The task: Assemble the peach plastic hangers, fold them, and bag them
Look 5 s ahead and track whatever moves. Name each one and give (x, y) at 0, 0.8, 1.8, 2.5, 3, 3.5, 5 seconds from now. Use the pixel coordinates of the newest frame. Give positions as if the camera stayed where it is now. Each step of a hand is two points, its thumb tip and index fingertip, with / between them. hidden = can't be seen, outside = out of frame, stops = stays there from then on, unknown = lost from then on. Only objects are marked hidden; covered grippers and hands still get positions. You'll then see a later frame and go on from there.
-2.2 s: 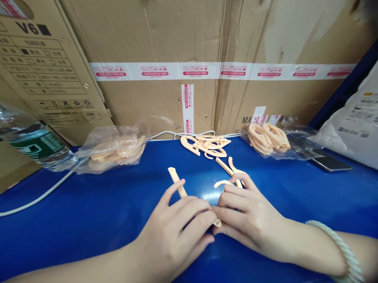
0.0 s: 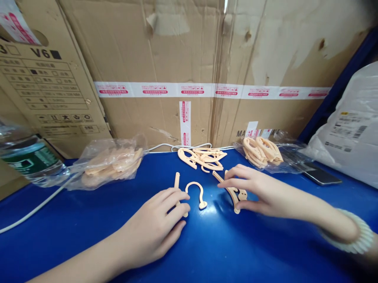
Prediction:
curved peach plastic hanger arm: (228, 189) (217, 184) stops
peach folding hanger: (210, 154) (210, 154) (210, 154) (210, 154) (206, 151) (206, 137) (210, 241)
left hand: (182, 218)/(190, 216) (181, 216)/(190, 217) (179, 216)/(189, 220) (176, 215)/(188, 218) (177, 221)/(187, 226) (176, 221)/(187, 226) (198, 214)/(188, 213)
right hand: (232, 204)/(218, 190) (242, 206)/(231, 190) (221, 186)/(215, 182) (215, 152)/(211, 150) (211, 155)/(208, 148) (212, 137)/(210, 140) (237, 185)/(219, 215)

